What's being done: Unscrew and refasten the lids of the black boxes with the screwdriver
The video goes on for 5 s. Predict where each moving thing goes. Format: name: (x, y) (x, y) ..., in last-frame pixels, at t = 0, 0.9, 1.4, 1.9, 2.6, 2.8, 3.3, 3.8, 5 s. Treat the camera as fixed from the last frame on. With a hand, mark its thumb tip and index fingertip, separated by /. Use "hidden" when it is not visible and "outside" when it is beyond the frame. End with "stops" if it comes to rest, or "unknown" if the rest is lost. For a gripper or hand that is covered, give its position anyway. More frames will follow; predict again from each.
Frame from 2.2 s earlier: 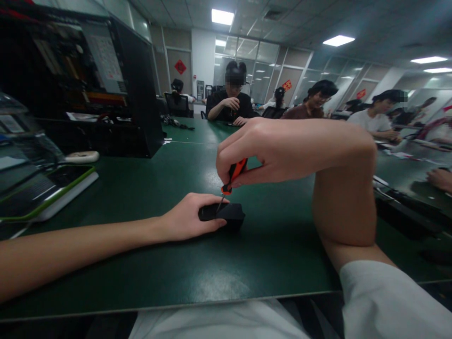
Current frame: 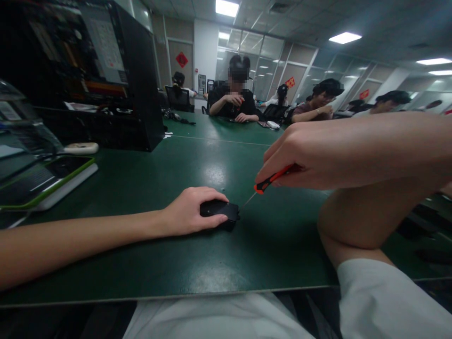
orange and black screwdriver: hidden (260, 198) (256, 200) (256, 201) (258, 202) (254, 202) (261, 190) (259, 193) (244, 206)

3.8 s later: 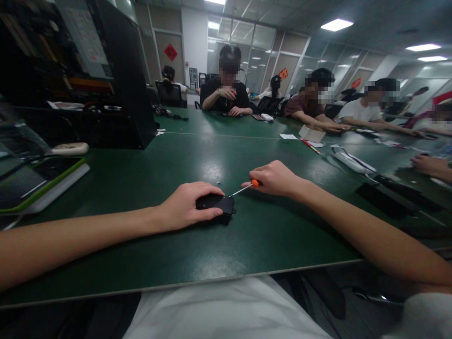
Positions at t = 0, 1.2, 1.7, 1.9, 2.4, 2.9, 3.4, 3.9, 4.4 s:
orange and black screwdriver: (254, 184) (239, 197) (255, 183) (250, 191) (235, 197) (229, 197) (228, 195) (227, 197) (239, 190)
left hand: (221, 211)/(223, 198) (218, 214)/(222, 195) (210, 216)/(212, 201) (212, 216)/(214, 201) (211, 215)/(213, 197) (204, 215)/(210, 196) stops
right hand: (244, 185)/(257, 184) (232, 209)/(241, 196) (249, 191)/(258, 182) (245, 198)/(252, 188) (235, 199)/(234, 193) (238, 197)/(226, 188) (233, 199)/(220, 195) (233, 202)/(222, 199) (240, 194)/(235, 188)

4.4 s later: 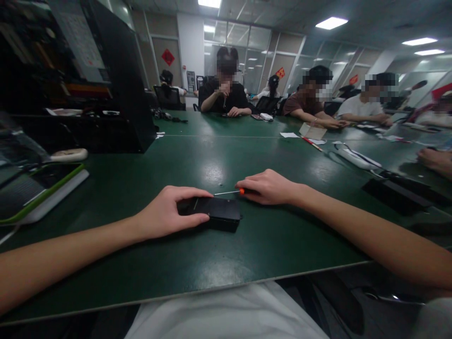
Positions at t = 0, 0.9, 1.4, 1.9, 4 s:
black box with circuit board: (213, 216) (211, 212) (336, 150) (345, 167) (345, 167)
flat black lid: (212, 207) (194, 168) (199, 176) (210, 183) (347, 160)
left hand: (208, 217)/(212, 198) (187, 169)/(198, 174) (198, 177)/(203, 183) (204, 185)/(202, 187) (207, 206)/(217, 204)
right hand: (244, 195)/(238, 189) (211, 229)/(200, 195) (329, 152)/(337, 146) (312, 144)/(315, 143) (337, 161)/(341, 158)

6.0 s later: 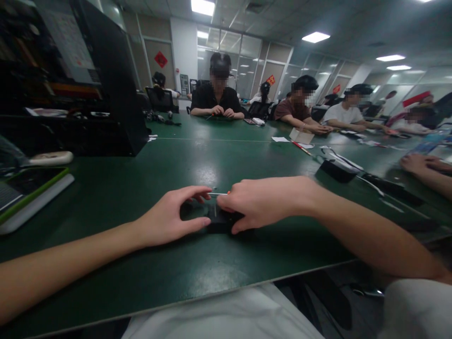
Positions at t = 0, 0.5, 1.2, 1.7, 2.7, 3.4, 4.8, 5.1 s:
orange and black screwdriver: (227, 194) (235, 195) (242, 164) (245, 181) (235, 170) (230, 172) stops
black box with circuit board: (220, 218) (212, 218) stops
flat black lid: (220, 211) (212, 212) stops
left hand: (208, 219)/(212, 192) (210, 224)/(213, 203) stops
right hand: (234, 231)/(230, 213) (246, 200)/(244, 192) (251, 148)/(242, 144) (255, 171)/(247, 143) (224, 188)/(242, 125) (220, 199)/(229, 130) (220, 205)/(227, 134) (220, 202)/(228, 135)

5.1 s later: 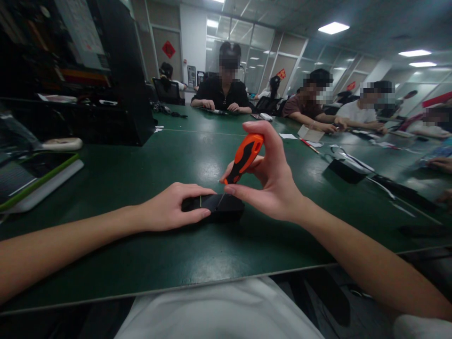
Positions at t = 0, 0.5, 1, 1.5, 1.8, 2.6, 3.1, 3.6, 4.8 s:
orange and black screwdriver: (238, 167) (241, 168) (238, 167) (237, 167) (239, 164) (250, 153) (249, 155) (247, 157) (264, 160)
right hand: (228, 193)/(240, 124) (228, 199)/(248, 126) (228, 196)/(235, 124) (228, 201)/(246, 123) (230, 190)/(245, 117) (238, 172)/(257, 113) (237, 175)/(255, 118) (237, 178)/(251, 119) (251, 165)/(276, 127)

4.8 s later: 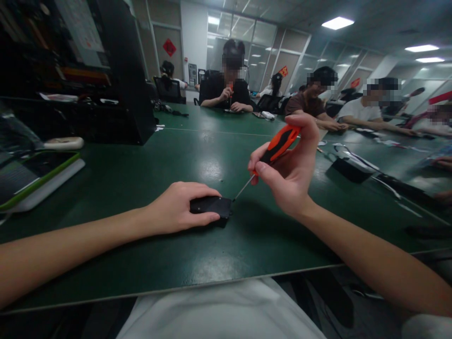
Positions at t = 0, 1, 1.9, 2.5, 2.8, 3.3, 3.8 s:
orange and black screwdriver: (267, 158) (282, 198) (272, 205) (260, 194) (261, 197) (236, 198) (235, 196)
left hand: (218, 216)/(221, 199) (218, 216)/(222, 200) (219, 220)/(221, 201) (219, 220)/(224, 200) (219, 215)/(223, 198) (217, 216)/(220, 197) (203, 210)/(209, 191)
right hand: (254, 164)/(281, 124) (277, 200)/(287, 195) (273, 209)/(280, 200) (256, 201)/(265, 194) (259, 199)/(275, 191) (239, 200)/(250, 197) (234, 200)/(241, 195)

